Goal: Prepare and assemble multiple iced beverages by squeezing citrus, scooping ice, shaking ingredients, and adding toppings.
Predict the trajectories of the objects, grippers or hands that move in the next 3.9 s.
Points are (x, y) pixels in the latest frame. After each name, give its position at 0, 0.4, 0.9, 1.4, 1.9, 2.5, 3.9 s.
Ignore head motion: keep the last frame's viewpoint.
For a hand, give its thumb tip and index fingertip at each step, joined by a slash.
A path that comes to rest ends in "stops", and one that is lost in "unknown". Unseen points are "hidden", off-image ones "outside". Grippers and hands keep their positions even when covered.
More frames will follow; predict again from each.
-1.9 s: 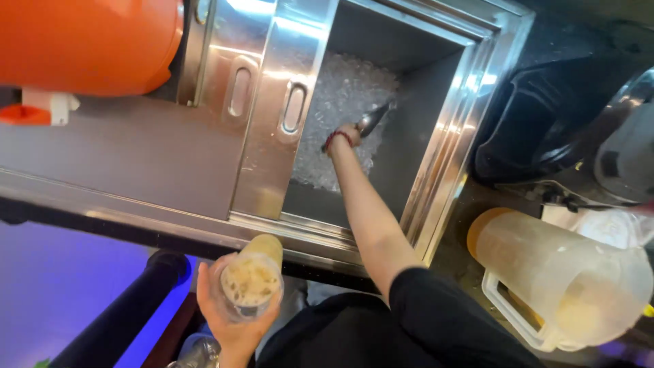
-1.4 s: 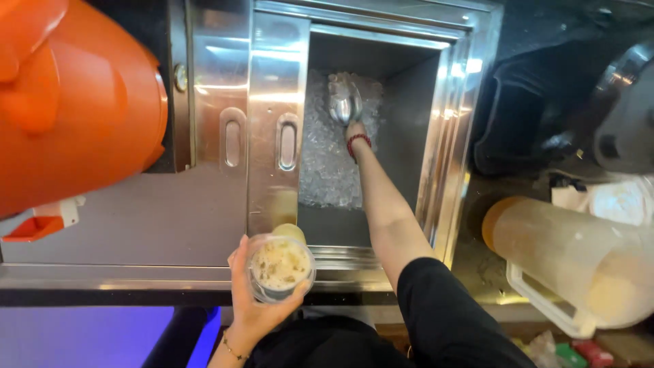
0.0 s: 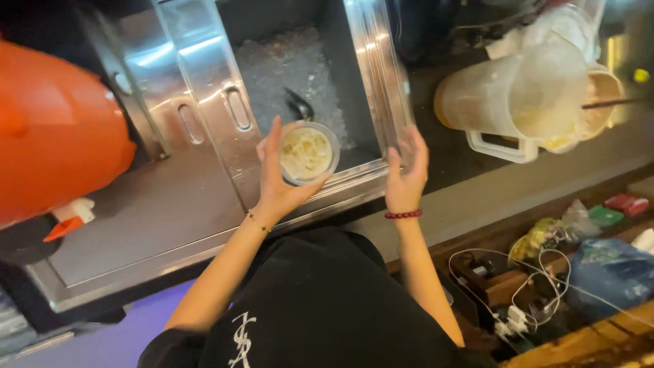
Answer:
clear plastic cup of foamy iced drink: (308, 153) (382, 143) (456, 137) (464, 137) (463, 135) (468, 136) (480, 126)
translucent plastic pitcher: (511, 100) (499, 107) (562, 162) (571, 160) (571, 150) (577, 152) (614, 182)
left hand: (326, 175)/(277, 119) (376, 171)/(347, 109) (431, 168)/(427, 103) (436, 172)/(439, 103) (438, 171)/(444, 104) (445, 172)/(451, 104) (443, 158)/(448, 90)
right hand: (399, 155)/(418, 133) (485, 163)/(462, 170) (565, 209)/(552, 220) (545, 200)/(550, 220) (532, 192)/(548, 213) (533, 193)/(550, 216) (630, 244)/(596, 254)

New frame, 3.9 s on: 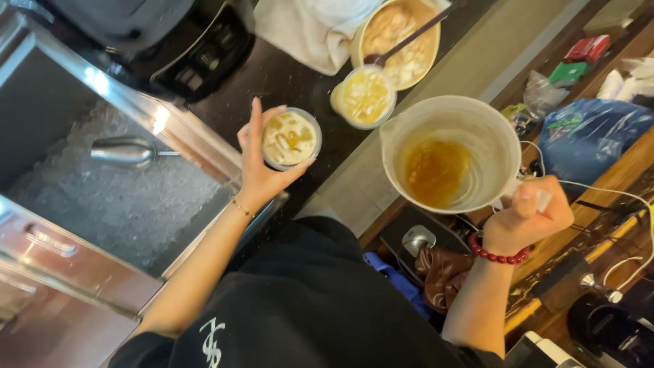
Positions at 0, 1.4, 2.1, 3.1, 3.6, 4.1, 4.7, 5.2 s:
clear plastic cup of foamy iced drink: (290, 139) (310, 107) (315, 97) (315, 97) (313, 87) (332, 69) (319, 78) (304, 92)
translucent plastic pitcher: (450, 154) (459, 101) (467, 148) outside outside outside outside outside
long dark brown spoon: (409, 39) (409, 39) (409, 39) (409, 39) (409, 39) (409, 39) (409, 39) (436, 18)
left hand: (308, 161)/(253, 100) (327, 138)/(270, 69) (260, 182)/(208, 148) (318, 144)/(278, 78) (325, 113)/(284, 71) (347, 100)/(307, 45) (337, 97)/(294, 68) (329, 121)/(280, 89)
right hand: (533, 188)/(515, 197) (484, 118)/(513, 135) (509, 175)/(506, 185) outside outside outside outside (459, 9)/(447, 13)

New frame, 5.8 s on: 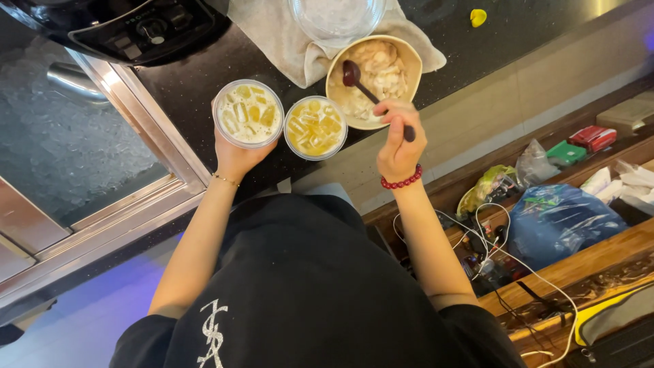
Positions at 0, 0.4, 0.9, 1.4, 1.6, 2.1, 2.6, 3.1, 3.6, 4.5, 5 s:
clear plastic cup of foamy iced drink: (248, 113) (247, 113) (258, 110) (283, 107) (284, 107) (254, 117) (251, 119) (257, 114) (257, 113) stops
long dark brown spoon: (376, 100) (378, 110) (420, 116) (307, 155) (331, 147) (466, 82) (373, 99) (399, 101) (380, 96) (415, 151) (360, 194)
left hand: (280, 133)/(252, 99) (279, 134)/(256, 102) (285, 128)/(245, 90) (295, 128)/(262, 89) (294, 127)/(261, 88) (279, 130)/(242, 95) (276, 133)/(239, 99) (282, 128)/(244, 94) stops
right hand: (391, 116)/(383, 120) (410, 127)/(395, 129) (497, 153)/(471, 149) (342, 189)/(340, 179) (400, 186)/(383, 169) (503, 118)/(486, 115) (378, 114)/(376, 116) (449, 123)/(429, 122) (398, 114)/(389, 114) (478, 201)/(459, 185) (371, 254)/(370, 223)

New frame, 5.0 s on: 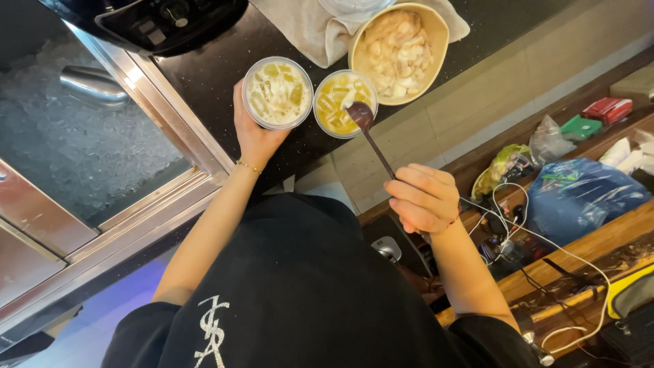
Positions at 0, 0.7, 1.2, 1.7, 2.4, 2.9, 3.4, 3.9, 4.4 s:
clear plastic cup of foamy iced drink: (277, 93) (284, 90) (283, 91) (270, 178) stops
long dark brown spoon: (386, 166) (395, 170) (460, 111) (436, 72) (372, 149) stops
small green citrus piece: hidden hidden hidden hidden outside outside outside (508, 158) (366, 198)
yellow-handled scissors: hidden hidden hidden hidden outside outside outside outside (381, 252)
left hand: (297, 111)/(261, 74) (298, 113)/(264, 78) (301, 114)/(265, 75) (301, 180)/(301, 184) (563, 37)/outside outside outside (520, 166)/(512, 159) (373, 198)/(362, 203)
right hand: (401, 227)/(398, 197) (421, 247)/(411, 209) (517, 161)/(497, 139) (508, 97)/(509, 72) outside outside outside (638, 142)/(620, 101) (411, 225)/(399, 205)

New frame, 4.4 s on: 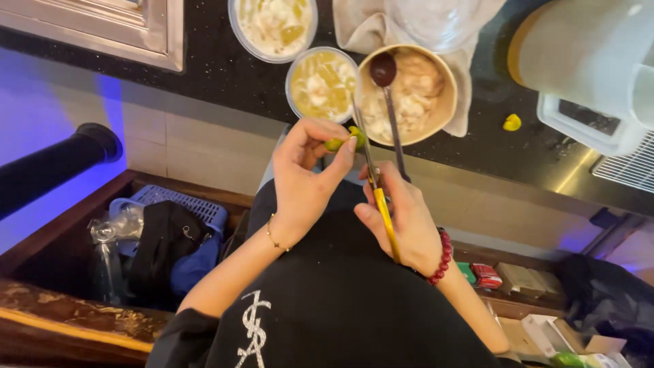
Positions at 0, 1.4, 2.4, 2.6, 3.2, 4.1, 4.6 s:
small green citrus piece: (346, 140) (306, 104) (314, 101) (313, 103) (315, 100) (312, 97) (308, 102)
yellow-handled scissors: (376, 186) (328, 118) (339, 130) (340, 128) (345, 135) stops
left hand: (353, 147)/(339, 141) (316, 107)/(308, 106) (317, 105)/(314, 97) (318, 104)/(316, 97) (319, 101)/(318, 94) (313, 96)/(316, 94) (307, 104)/(312, 111)
right hand: (359, 205)/(366, 178) (319, 178)/(335, 152) (324, 187)/(342, 155) (321, 188)/(344, 157) (322, 191)/(343, 159) (327, 196)/(345, 172) (343, 186)/(339, 182)

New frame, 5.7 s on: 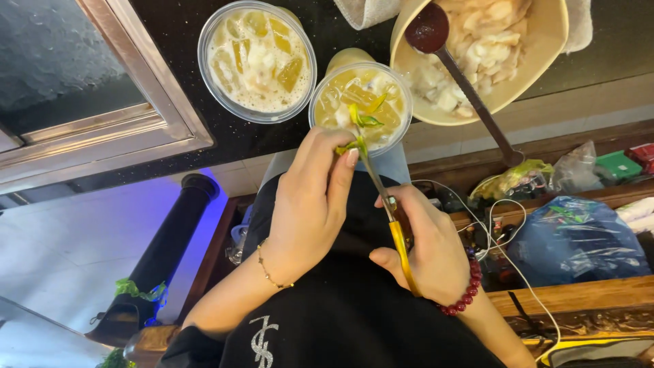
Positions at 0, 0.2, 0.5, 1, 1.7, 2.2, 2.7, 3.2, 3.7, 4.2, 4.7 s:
small green citrus piece: (350, 148) (348, 150) (352, 151) (345, 151) (340, 158) (300, 149) (261, 128) (262, 108) (253, 101) (262, 100) (256, 101)
yellow-handled scissors: (390, 208) (386, 207) (384, 205) (388, 215) (379, 219) (358, 215) (314, 200) (306, 193) stops
left hand: (352, 152)/(353, 141) (350, 154)/(348, 143) (355, 152)/(357, 145) (347, 151)/(344, 147) (347, 160)/(346, 155) (300, 157)/(306, 153) (259, 130)/(263, 130) (264, 121)/(263, 115) (253, 102)/(256, 104) (256, 101)/(263, 109) (251, 107)/(256, 114)
right hand: (366, 255)/(384, 199) (359, 252)/(381, 196) (359, 246)/(380, 200) (362, 256)/(380, 212) (351, 259)/(372, 213) (328, 265)/(361, 200) (282, 247)/(318, 184) (276, 228)/(303, 195) (276, 220)/(305, 198) (271, 222)/(299, 197) (277, 225)/(298, 204)

